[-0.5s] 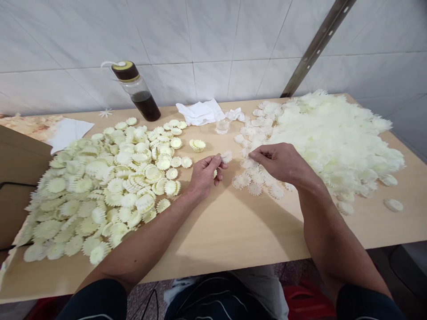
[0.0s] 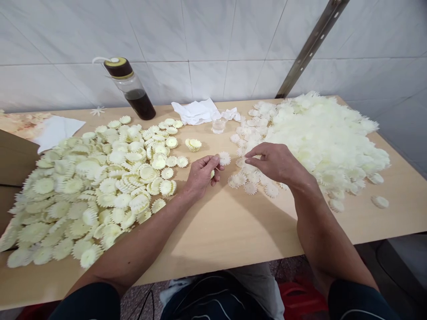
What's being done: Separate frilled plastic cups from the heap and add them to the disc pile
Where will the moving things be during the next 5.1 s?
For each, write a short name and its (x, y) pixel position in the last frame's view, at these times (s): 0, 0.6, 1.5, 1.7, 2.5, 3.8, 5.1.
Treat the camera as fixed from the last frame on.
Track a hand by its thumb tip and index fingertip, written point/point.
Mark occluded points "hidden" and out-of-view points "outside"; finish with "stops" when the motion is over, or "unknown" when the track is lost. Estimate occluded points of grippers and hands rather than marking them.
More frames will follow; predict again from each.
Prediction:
small stack of pale yellow frilled cups: (213, 174) (213, 175) (214, 175) (214, 176) (215, 167) (226, 163) (228, 164)
thin translucent frilled cup: (224, 159) (225, 160) (233, 164) (236, 157) hidden hidden hidden
left hand: (223, 155)/(221, 167) (225, 156)/(222, 167) (233, 164)/(226, 169) (227, 157)/(224, 163) (207, 141)/(225, 151) (226, 160)/(224, 161) (226, 156)/(223, 165)
right hand: (247, 159)/(246, 160) (247, 153)/(246, 153) (231, 158)/(236, 167) (236, 154)/(239, 161) (220, 169)/(214, 166) (226, 159)/(228, 165) (230, 160)/(230, 166)

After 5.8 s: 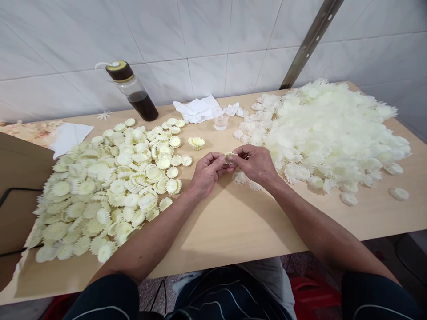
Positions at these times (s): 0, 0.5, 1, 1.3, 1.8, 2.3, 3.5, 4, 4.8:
thin translucent frilled cup: hidden hidden (247, 141) (244, 148) (243, 149) hidden hidden hidden hidden
right hand: (228, 156)/(231, 159) (232, 155)/(230, 151) (244, 137)/(245, 139) (241, 147)/(240, 143) (244, 148)/(246, 146) (252, 146)/(250, 147) (234, 158)/(234, 165) (235, 148)/(232, 152) (271, 135)/(269, 130)

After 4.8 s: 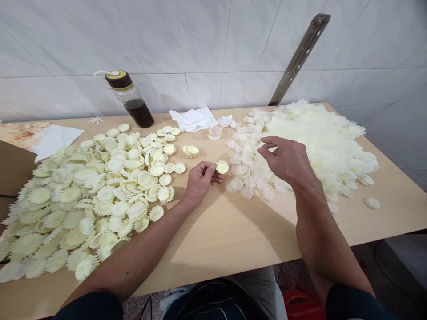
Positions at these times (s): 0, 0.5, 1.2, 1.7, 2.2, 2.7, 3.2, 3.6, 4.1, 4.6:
small stack of pale yellow frilled cups: (222, 167) (222, 170) (221, 167) (222, 167) (227, 174) (218, 173) (213, 177) hidden hidden hidden
thin translucent frilled cup: hidden hidden hidden hidden (254, 146) (236, 158) (223, 165) (223, 166) (220, 164) (224, 167)
left hand: (220, 162)/(216, 170) (222, 164)/(219, 169) (220, 163)/(216, 167) (223, 164)/(219, 170) (227, 171)/(222, 173) (219, 168)/(219, 165) (222, 163)/(217, 171) (223, 167)/(222, 173) (219, 164)/(217, 172) (221, 165)/(219, 171)
right hand: (261, 147)/(260, 142) (220, 167)/(228, 170) (227, 160)/(223, 164) (264, 132)/(259, 135) (250, 143)/(254, 151) (233, 152)/(236, 164) (226, 165)/(223, 172) (226, 166)/(223, 174) (236, 149)/(235, 151) (234, 154)/(236, 158)

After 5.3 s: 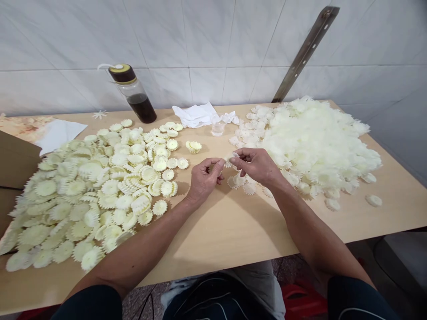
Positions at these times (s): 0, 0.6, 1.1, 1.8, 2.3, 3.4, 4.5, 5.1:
small stack of pale yellow frilled cups: hidden (218, 168) (221, 166) (224, 165) (226, 166) (222, 158) hidden hidden
thin translucent frilled cup: hidden hidden hidden hidden hidden (233, 153) (230, 163) (228, 165)
right hand: (227, 160)/(229, 161) (300, 132)/(301, 125) (244, 147)/(246, 149) (224, 165)/(227, 166) (228, 163)/(230, 170) (238, 145)/(237, 152) (228, 155)/(234, 163) (229, 154)/(230, 160)

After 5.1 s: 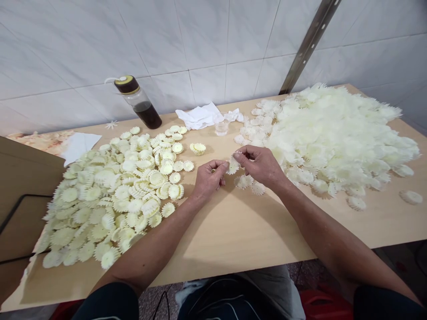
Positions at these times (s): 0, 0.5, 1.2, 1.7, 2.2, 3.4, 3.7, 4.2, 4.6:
left hand: (231, 162)/(228, 169) (229, 160)/(224, 169) (228, 160)/(226, 169) (228, 160)/(228, 164) (227, 160)/(227, 163) (222, 156)/(224, 160) (221, 154)/(224, 161) (231, 161)/(230, 168) (230, 159)/(226, 168)
right hand: (233, 154)/(235, 160) (237, 151)/(242, 164) (241, 146)/(244, 160) (265, 148)/(269, 138) (275, 137)/(279, 144) (231, 162)/(236, 170) (236, 162)/(233, 166) (232, 167)/(233, 159) (233, 162)/(231, 166)

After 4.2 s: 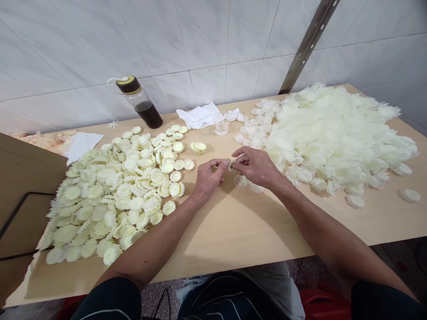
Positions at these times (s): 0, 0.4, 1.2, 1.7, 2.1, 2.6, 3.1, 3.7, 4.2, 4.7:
small stack of pale yellow frilled cups: hidden hidden hidden hidden (217, 167) (219, 164) (224, 167) (229, 165) stops
left hand: (231, 159)/(230, 167) (229, 158)/(226, 166) (228, 156)/(224, 163) (230, 158)/(227, 164) (222, 157)/(223, 155) (226, 167)/(222, 150) unknown
right hand: (232, 165)/(233, 158) (233, 161)/(231, 165) (304, 125)/(308, 115) (233, 159)/(233, 156) (281, 131)/(277, 130) (250, 144)/(247, 143) (225, 168)/(226, 167) (232, 162)/(232, 169) (234, 159)/(231, 165) (233, 157)/(231, 165)

